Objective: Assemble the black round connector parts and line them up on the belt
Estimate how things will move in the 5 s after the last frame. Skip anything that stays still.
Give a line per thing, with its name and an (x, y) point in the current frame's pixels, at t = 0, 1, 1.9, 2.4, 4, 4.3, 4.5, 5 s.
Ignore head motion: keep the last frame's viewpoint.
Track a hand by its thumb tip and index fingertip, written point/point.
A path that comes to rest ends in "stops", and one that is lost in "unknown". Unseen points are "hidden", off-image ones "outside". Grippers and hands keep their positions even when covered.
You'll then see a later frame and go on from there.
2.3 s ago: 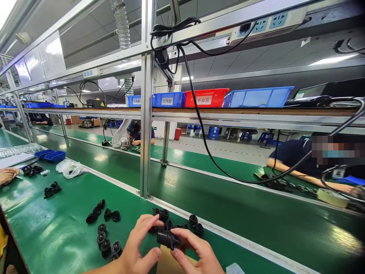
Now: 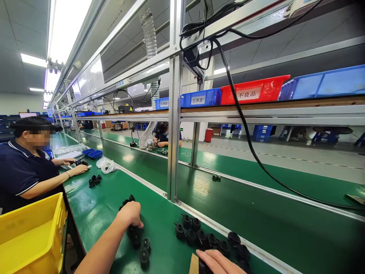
black round connector body: hidden (218, 254) (207, 247) outside hidden outside outside outside
black round connector cap: (132, 229) (189, 251) (194, 247) outside hidden outside outside outside
left hand: (141, 225)/(138, 220) outside/(198, 248) (195, 256)/(200, 235) outside unknown

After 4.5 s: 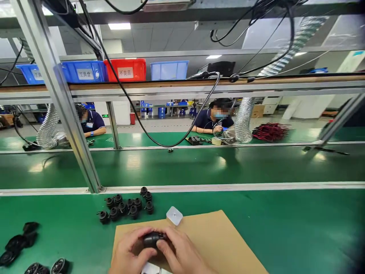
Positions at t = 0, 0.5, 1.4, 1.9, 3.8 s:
black round connector body: (156, 239) (157, 244) (162, 232) (159, 218) (152, 214)
black round connector cap: (148, 241) (150, 244) (154, 233) (158, 215) (153, 216)
bunch of black round connector caps: (46, 269) (46, 269) (46, 269) (46, 269) outside
left hand: (154, 249)/(152, 230) (154, 252)/(154, 230) (149, 243)/(152, 228) (150, 247)/(156, 240) outside/(54, 258)
right hand: (160, 242)/(154, 240) (166, 246)/(154, 240) (161, 239)/(155, 228) (168, 223)/(155, 212) unknown

